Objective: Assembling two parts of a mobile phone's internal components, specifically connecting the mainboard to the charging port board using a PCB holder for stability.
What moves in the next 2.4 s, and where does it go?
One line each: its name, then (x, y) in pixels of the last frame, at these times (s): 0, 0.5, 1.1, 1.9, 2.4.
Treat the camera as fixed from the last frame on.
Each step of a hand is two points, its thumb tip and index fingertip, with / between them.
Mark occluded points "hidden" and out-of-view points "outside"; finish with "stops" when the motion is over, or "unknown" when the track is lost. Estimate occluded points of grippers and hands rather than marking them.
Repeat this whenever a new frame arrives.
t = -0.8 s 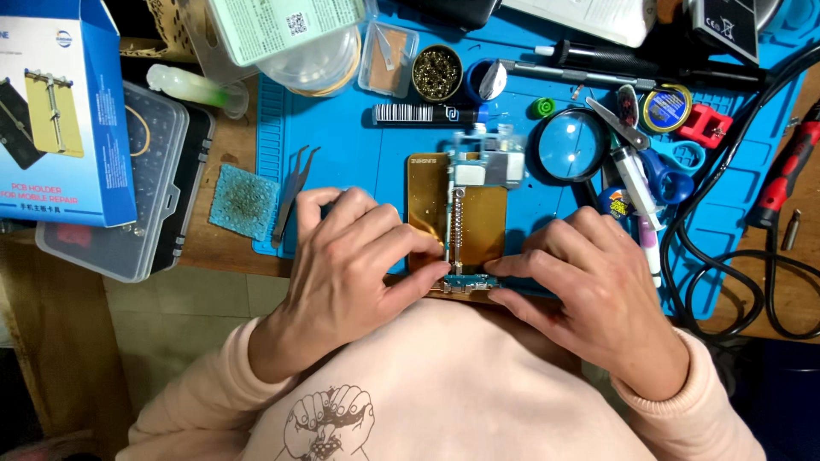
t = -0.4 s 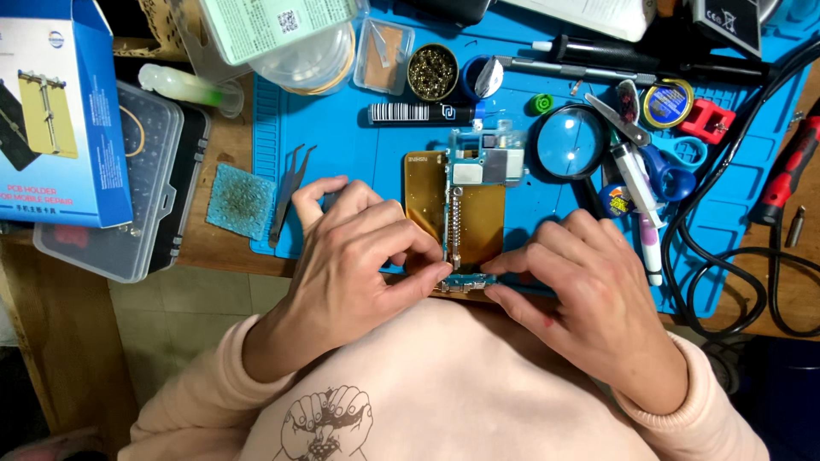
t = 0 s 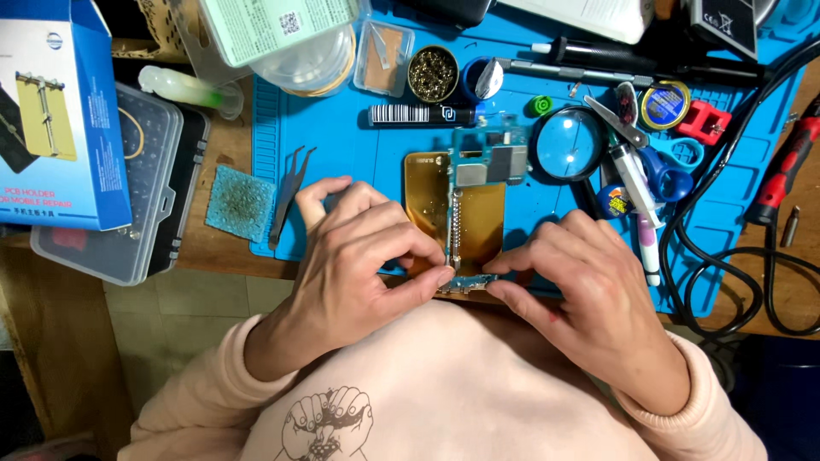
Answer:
teal phone mainboard with narrow arm and charging port strip: (487, 159) (564, 179) (576, 249) (479, 385) (496, 389)
left hand: (455, 265)/(431, 265) (479, 288)/(466, 269) (426, 255)/(433, 259) (441, 216)/(439, 239) (420, 296)/(416, 272)
right hand: (490, 286)/(497, 270) (476, 297)/(497, 281) (551, 265)/(565, 214) (516, 351)/(491, 332) (528, 348)/(526, 344)

